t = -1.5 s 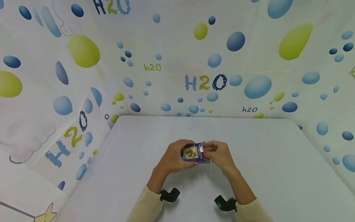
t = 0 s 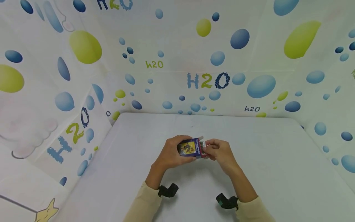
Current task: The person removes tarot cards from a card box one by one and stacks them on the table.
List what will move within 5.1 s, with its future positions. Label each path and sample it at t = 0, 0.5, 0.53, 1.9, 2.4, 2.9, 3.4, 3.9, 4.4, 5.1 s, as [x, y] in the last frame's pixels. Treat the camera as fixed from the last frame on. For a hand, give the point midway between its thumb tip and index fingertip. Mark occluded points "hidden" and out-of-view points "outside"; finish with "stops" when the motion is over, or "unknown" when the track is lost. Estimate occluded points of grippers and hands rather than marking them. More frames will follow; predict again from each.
purple tarot card box: [189, 148] [187, 146] [187, 146] [181, 143] stops
tarot card with red figure: [202, 147] [204, 146] [204, 146] [203, 143] [206, 146] [207, 148] [209, 149] [210, 148] [218, 146] [219, 154]
left hand: [190, 148] [188, 147] [188, 147] [182, 143] stops
right hand: [199, 146] [201, 142] [202, 142] [208, 145] [208, 144] [207, 146] [207, 147] [210, 147] [218, 145] [220, 154]

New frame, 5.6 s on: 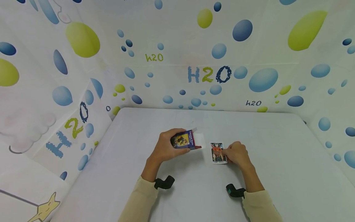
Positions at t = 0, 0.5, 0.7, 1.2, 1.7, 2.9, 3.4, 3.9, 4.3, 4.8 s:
purple tarot card box: [183, 140] [183, 140] [183, 140] [184, 141] [187, 142] [191, 145] [190, 144] [189, 144] [187, 142] [185, 141]
left hand: [184, 140] [184, 140] [184, 140] [185, 141] [187, 142] [192, 146] [192, 145] [191, 144] [189, 143] [186, 141]
right hand: [221, 154] [221, 155] [221, 155] [220, 145] [212, 138] [199, 146] [199, 146] [199, 141] [201, 139] [204, 138]

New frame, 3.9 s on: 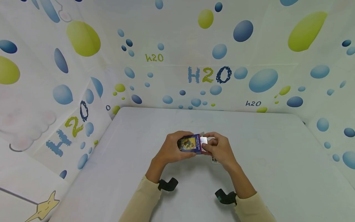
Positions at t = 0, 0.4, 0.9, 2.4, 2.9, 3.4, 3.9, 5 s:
purple tarot card box: [189, 144] [187, 142] [184, 140] [182, 139] [182, 139] [184, 141] [187, 143] [188, 145]
tarot card with blue and white picture: [204, 144] [204, 144] [204, 142] [204, 141] [204, 142] [207, 145] [209, 147] [210, 150]
left hand: [190, 144] [188, 143] [185, 141] [184, 139] [184, 140] [185, 141] [188, 143] [190, 145]
right hand: [198, 141] [201, 140] [204, 138] [209, 138] [209, 140] [208, 140] stops

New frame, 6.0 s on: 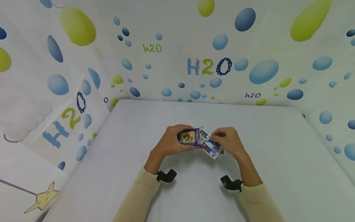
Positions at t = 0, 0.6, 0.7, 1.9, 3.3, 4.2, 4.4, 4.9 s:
purple tarot card box: [189, 137] [188, 136] [188, 136] [186, 134] stops
tarot card with blue and white picture: [210, 144] [207, 146] [206, 146] [211, 136] [215, 141] [212, 146] stops
left hand: [189, 138] [189, 137] [189, 137] [186, 134] stops
right hand: [206, 137] [205, 136] [205, 135] [218, 131] [220, 138] [219, 145] stops

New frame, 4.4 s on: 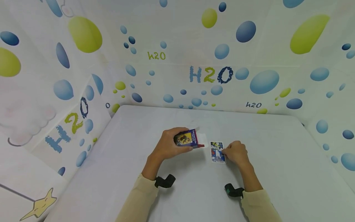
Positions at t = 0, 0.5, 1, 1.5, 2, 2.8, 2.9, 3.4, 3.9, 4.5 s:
purple tarot card box: [186, 138] [186, 138] [185, 138] [187, 140] [189, 141] [191, 143] [192, 143] [192, 145] stops
left hand: [187, 139] [187, 139] [186, 139] [188, 140] [190, 141] [192, 143] [192, 144] [193, 147] stops
right hand: [220, 153] [220, 153] [220, 153] [219, 142] [214, 137] [204, 138] [202, 139] [199, 144] stops

